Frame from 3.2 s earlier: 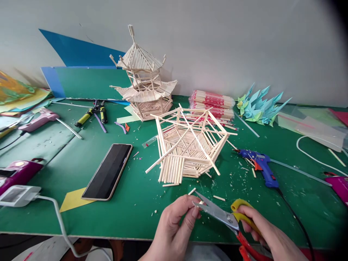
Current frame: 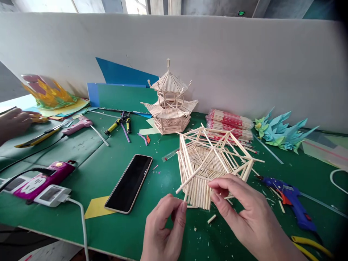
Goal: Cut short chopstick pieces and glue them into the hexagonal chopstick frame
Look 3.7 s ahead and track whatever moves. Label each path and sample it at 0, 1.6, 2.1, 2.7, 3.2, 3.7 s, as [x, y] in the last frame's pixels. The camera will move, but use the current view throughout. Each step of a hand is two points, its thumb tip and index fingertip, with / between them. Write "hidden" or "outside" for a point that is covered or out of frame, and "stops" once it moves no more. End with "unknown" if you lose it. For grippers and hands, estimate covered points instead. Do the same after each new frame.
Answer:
short chopstick piece: [186, 196] [212, 211] [210, 212] [208, 214] hidden hidden
left hand: [184, 206]/[185, 222] [211, 231]/[213, 230] [205, 210]/[208, 216] [208, 225]/[212, 227] [208, 229]/[214, 230] [203, 215]/[206, 222]
right hand: [215, 194]/[210, 190] [265, 222]/[267, 241] unknown

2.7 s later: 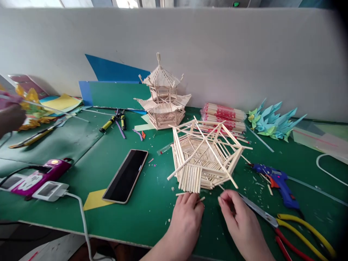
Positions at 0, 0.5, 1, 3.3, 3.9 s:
short chopstick piece: [201, 200] hidden hidden [170, 187] [174, 182]
short chopstick piece: hidden hidden hidden [199, 186] [196, 180]
left hand: [200, 210]/[204, 211] [199, 213]/[206, 213] [196, 201]/[199, 208] [169, 198]/[167, 209] [174, 185]/[171, 197]
right hand: [222, 202]/[222, 206] [206, 200]/[201, 201] [206, 199]/[204, 204] [204, 191]/[199, 186] [201, 185]/[195, 180]

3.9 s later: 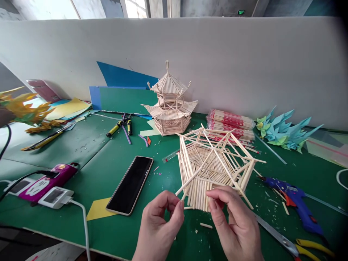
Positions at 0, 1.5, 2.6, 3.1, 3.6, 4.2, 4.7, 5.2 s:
short chopstick piece: [208, 197] [210, 199] [209, 199] [210, 200] [210, 199] [211, 200] [210, 201] [211, 204]
left hand: [184, 201]/[180, 215] [189, 197]/[186, 211] stops
right hand: [213, 204]/[208, 198] [216, 206]/[209, 200] [214, 205]/[208, 201] [216, 207]/[209, 201] [216, 207]/[210, 202] [217, 208]/[212, 204] [216, 209]/[211, 205] [217, 211]/[212, 207]

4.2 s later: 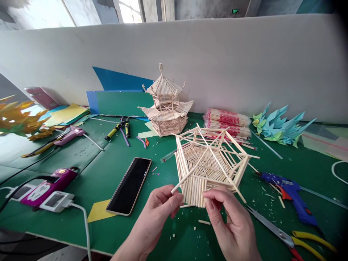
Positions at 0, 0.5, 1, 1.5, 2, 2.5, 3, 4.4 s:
short chopstick piece: hidden hidden hidden [192, 225] [188, 222] [180, 195] [181, 190] hidden
short chopstick piece: [204, 196] [203, 197] [204, 199] [207, 218] [202, 204] [197, 191] [196, 190] [190, 193]
left hand: [183, 192]/[179, 207] [183, 192]/[181, 208] [184, 193]/[180, 208] [192, 241]/[183, 256] [187, 229]/[182, 246] [178, 204]/[177, 220] [178, 195]/[174, 212] [184, 194]/[179, 208]
right hand: [210, 203]/[205, 199] [209, 204]/[204, 200] [210, 207]/[205, 203] [209, 222]/[203, 214] [200, 214]/[194, 215] [202, 194]/[196, 188] [202, 193]/[196, 188] [196, 194]/[190, 188]

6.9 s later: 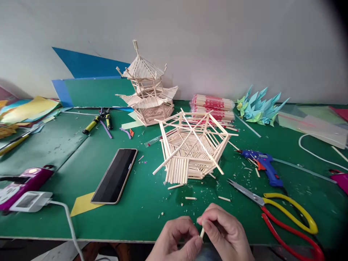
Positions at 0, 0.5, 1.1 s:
short chopstick piece: [203, 232] [212, 221] [210, 208]
right hand: [203, 222]/[202, 232] [215, 218]/[210, 223] [289, 199]/[292, 192]

